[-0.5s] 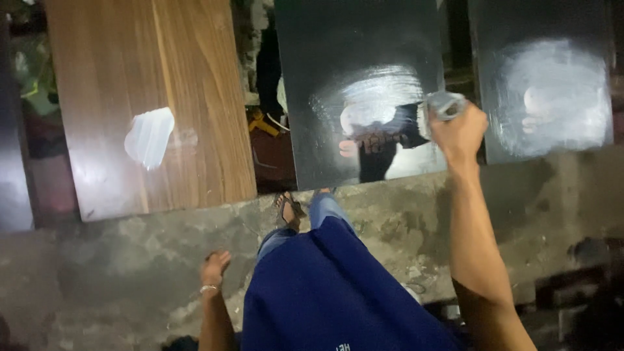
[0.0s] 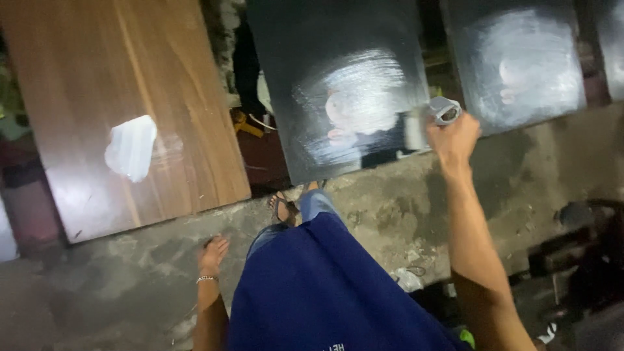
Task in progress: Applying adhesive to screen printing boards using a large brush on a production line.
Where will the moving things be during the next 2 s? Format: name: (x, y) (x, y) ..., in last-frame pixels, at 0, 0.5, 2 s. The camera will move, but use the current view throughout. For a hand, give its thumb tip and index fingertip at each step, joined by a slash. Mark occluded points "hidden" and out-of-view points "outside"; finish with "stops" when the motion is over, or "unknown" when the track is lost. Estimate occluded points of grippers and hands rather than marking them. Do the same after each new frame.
large adhesive brush: (429, 121) (406, 76) (394, 19)
left hand: (208, 244)/(218, 241) (211, 257)/(219, 252) (243, 244)/(246, 246)
right hand: (424, 117)/(433, 117) (407, 76)/(406, 72) (427, 34)/(428, 5)

